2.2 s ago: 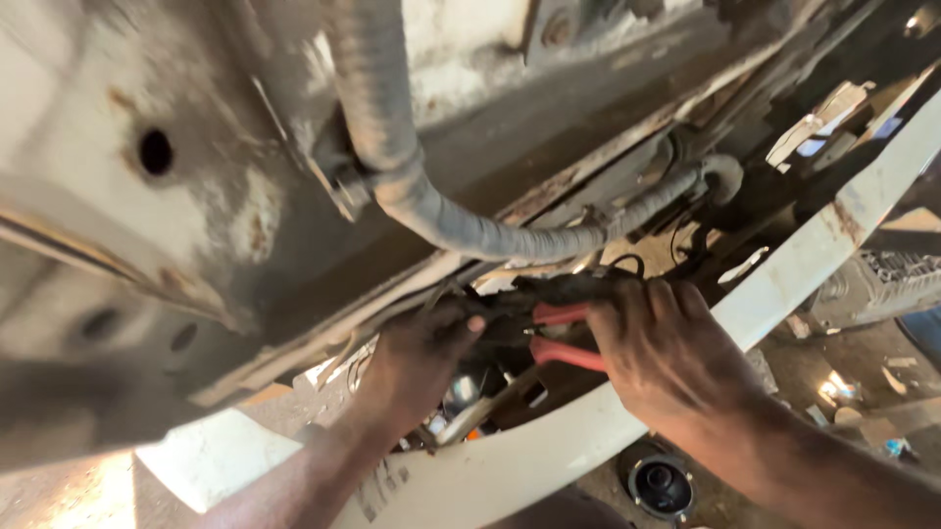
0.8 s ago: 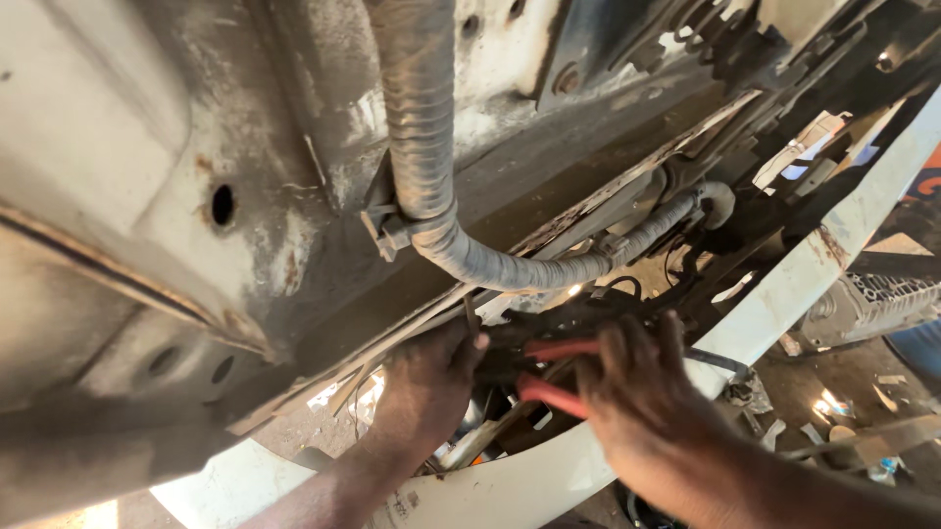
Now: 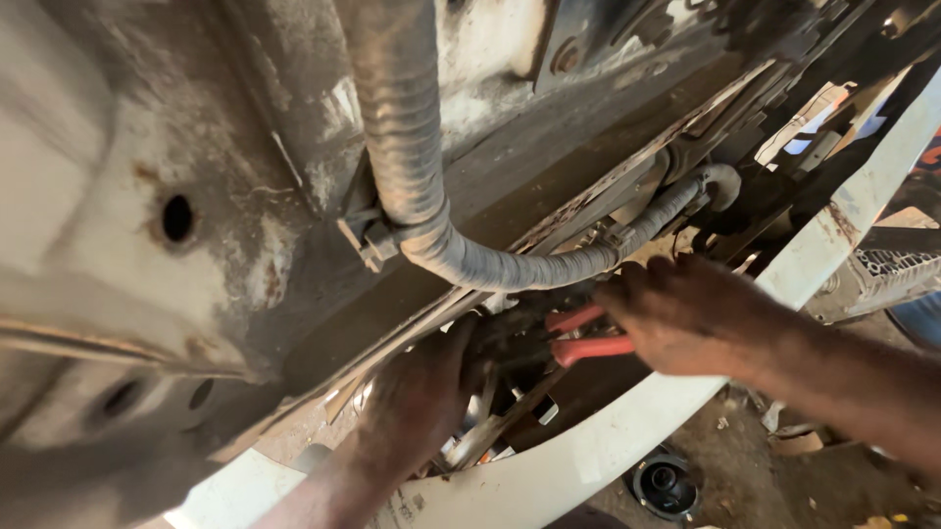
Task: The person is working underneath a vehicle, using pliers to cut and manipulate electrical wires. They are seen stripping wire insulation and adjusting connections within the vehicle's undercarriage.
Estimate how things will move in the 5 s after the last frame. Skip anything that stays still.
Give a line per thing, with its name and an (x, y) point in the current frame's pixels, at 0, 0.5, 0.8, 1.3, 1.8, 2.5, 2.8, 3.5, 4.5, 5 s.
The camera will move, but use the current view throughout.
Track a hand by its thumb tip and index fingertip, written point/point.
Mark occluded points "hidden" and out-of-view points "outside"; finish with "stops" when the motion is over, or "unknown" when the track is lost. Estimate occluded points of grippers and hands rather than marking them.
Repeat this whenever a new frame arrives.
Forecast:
red-handled pliers: (570, 335) (870, 395) (848, 494) outside hidden hidden hidden hidden hidden hidden
black wiring harness with yellow wires: (512, 326) (541, 332) (538, 335) (538, 319) (564, 306) (565, 331) (572, 327) (513, 301) (533, 295) (529, 291)
left hand: (486, 359)/(468, 318) (442, 378)/(448, 354) (425, 390)/(437, 336) (426, 354)/(427, 313) (460, 355)/(464, 327) (453, 394)/(449, 358) (456, 399)/(450, 374) (408, 394)/(411, 378) (438, 434)/(425, 363) (446, 390)/(442, 344)
right hand: (621, 324)/(586, 303) (791, 407)/(756, 350) (808, 477)/(799, 443) outside unknown

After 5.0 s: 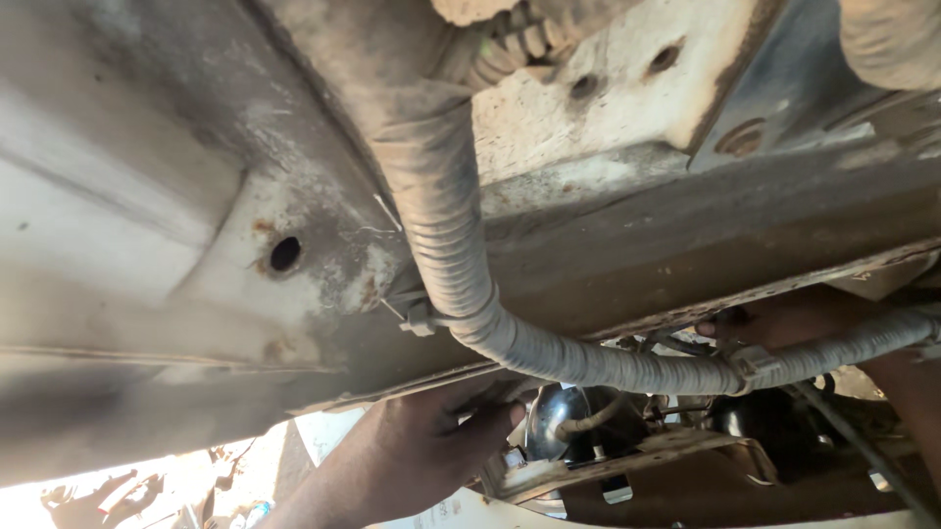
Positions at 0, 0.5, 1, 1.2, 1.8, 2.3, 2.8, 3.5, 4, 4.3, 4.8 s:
black wiring harness with yellow wires: (662, 347) (652, 349) (660, 358) (655, 362) (660, 368) (677, 343) (665, 360) (668, 361) (668, 357) (648, 402) (641, 425)
left hand: (519, 422)/(533, 375) (464, 458)/(450, 394) (464, 429)/(453, 401) (473, 428)/(448, 401) (473, 436)/(440, 391) (473, 424)/(463, 391) (542, 411)/(537, 368) (553, 391)/(559, 366) (561, 401)/(581, 344) (539, 401)/(555, 361) (543, 393)/(563, 354)
right hand: (741, 263)/(699, 279) (704, 322)/(689, 295) (714, 338)/(695, 308) (715, 338)/(696, 314) (722, 341)/(703, 313) (703, 301)/(682, 267) (713, 316)/(696, 268) (725, 331)/(714, 281) (736, 404)/(736, 324) (720, 449)/(700, 387) (730, 473)/(695, 435)

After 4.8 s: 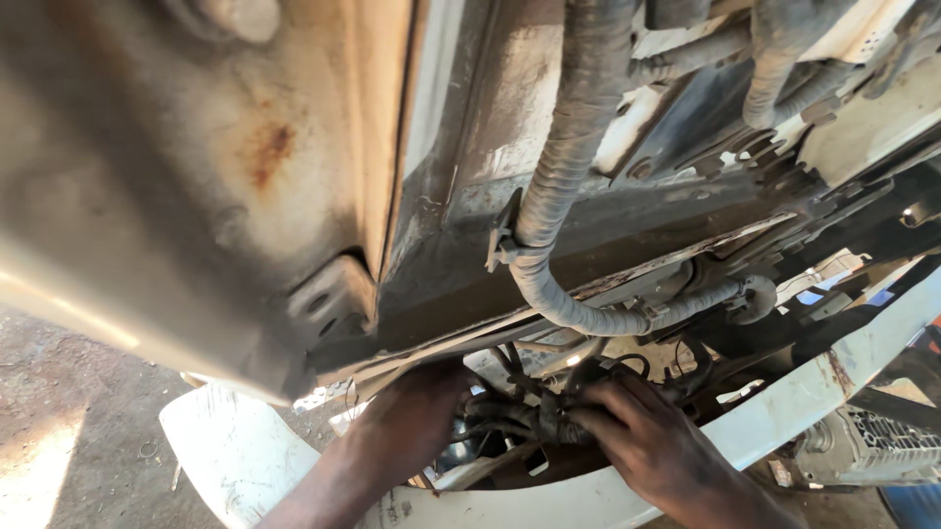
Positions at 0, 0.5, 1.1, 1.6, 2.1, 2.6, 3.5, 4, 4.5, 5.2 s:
black wiring harness with yellow wires: (537, 414) (565, 377) (553, 349) (544, 347) (546, 344) (542, 366) (520, 375) (497, 382) (472, 383) (498, 378)
left hand: (452, 404)/(468, 365) (530, 347)/(528, 333) (523, 308)/(519, 300) (538, 237)/(540, 243) (484, 244)/(480, 251) (484, 244)/(482, 250) (486, 268)/(485, 271) (463, 384)/(455, 378) (446, 383)/(455, 351) (471, 376)/(456, 342)
right hand: (601, 439)/(577, 413) (608, 384)/(592, 360) (619, 345)/(594, 317) (611, 340)/(595, 316) (627, 344)/(616, 314) (586, 368)/(574, 327) (497, 332)/(496, 317) (496, 370)/(482, 322) (491, 386)/(455, 362) (502, 378)/(482, 346)

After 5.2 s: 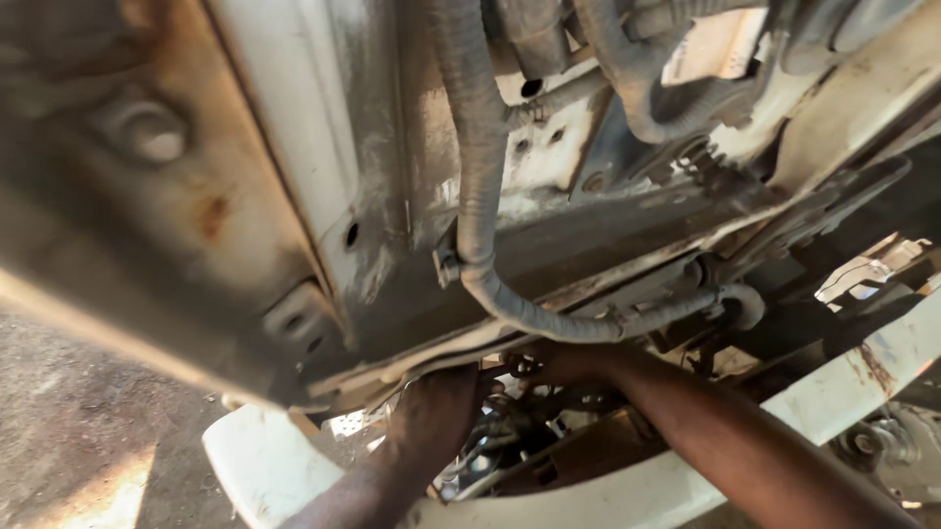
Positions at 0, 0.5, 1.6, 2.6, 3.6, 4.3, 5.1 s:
black wiring harness with yellow wires: (515, 394) (542, 385) (538, 410) (561, 408) (551, 383) (573, 359) (555, 363)
left hand: (486, 393)/(470, 361) (479, 401)/(472, 367) (430, 446)/(443, 434) (447, 382)/(457, 336) (470, 393)/(489, 349) (502, 391)/(506, 354) (507, 383)/(511, 347)
right hand: (520, 394)/(500, 364) (591, 379)/(567, 355) (638, 339)/(608, 321) (566, 365)/(546, 330) (575, 382)/(551, 351) (622, 347)/(633, 309) (579, 390)/(583, 395)

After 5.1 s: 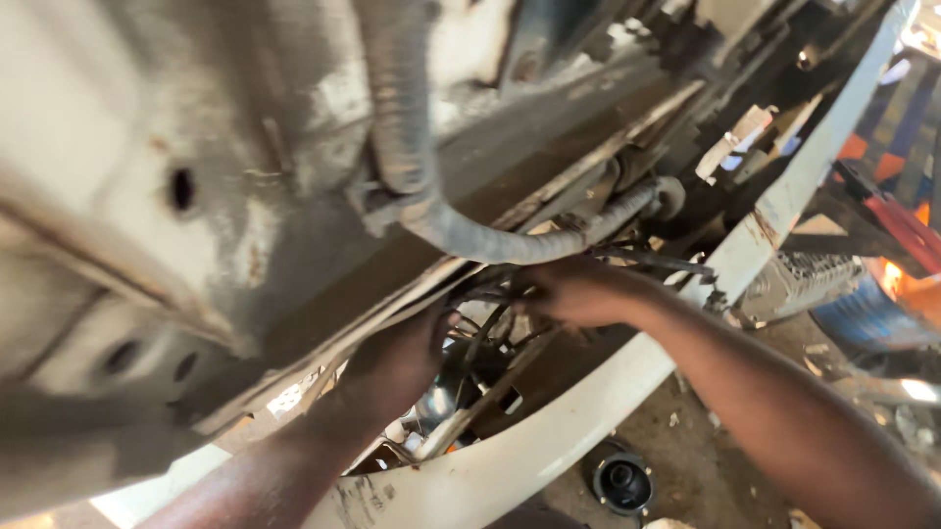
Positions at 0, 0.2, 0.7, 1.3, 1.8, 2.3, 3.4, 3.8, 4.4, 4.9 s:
black wiring harness with yellow wires: (500, 287) (508, 282) (531, 276) (519, 275) (523, 272) (524, 277) (540, 306) (501, 303) (491, 305) (528, 294)
left hand: (457, 319)/(453, 280) (459, 317)/(452, 276) (457, 318)/(449, 276) (457, 316)/(451, 283) (457, 317)/(451, 271) (453, 328)/(454, 278) (616, 449)/(618, 414) (536, 475)/(519, 450) (635, 486)/(599, 455) (498, 338)/(521, 306)
right hand: (528, 307)/(531, 310) (525, 263)/(524, 271) (583, 313)/(579, 280) (617, 292)/(585, 248) (650, 220)/(627, 193) (622, 241)/(626, 214) (655, 381)/(594, 303) (607, 405)/(601, 379) (616, 418)/(607, 415) (625, 400)/(611, 395)

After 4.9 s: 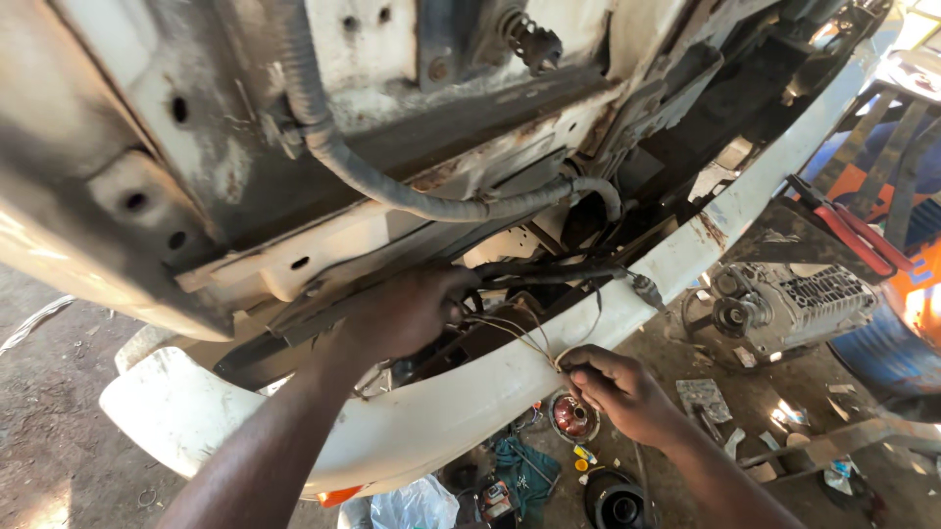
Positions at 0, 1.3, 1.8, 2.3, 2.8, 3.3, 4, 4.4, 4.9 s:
black wiring harness with yellow wires: (485, 276) (481, 248) (489, 258) (450, 303) (448, 318) (443, 324) (472, 279) (454, 279) (458, 276)
left hand: (453, 308)/(475, 283) (463, 278)/(458, 264) (468, 308)/(458, 288) (438, 352)/(426, 348) (392, 363)/(394, 346) (388, 361)/(396, 330) (425, 293)/(445, 263) (421, 299)/(443, 275) (422, 301)/(443, 270)
right hand: (574, 378)/(564, 376) (593, 375)/(592, 358) (478, 313)/(479, 304) (467, 354)/(463, 340) (493, 332)/(482, 326) (494, 339)/(483, 328) (500, 293)/(497, 307) (458, 285)/(459, 279) (505, 286)/(471, 268)

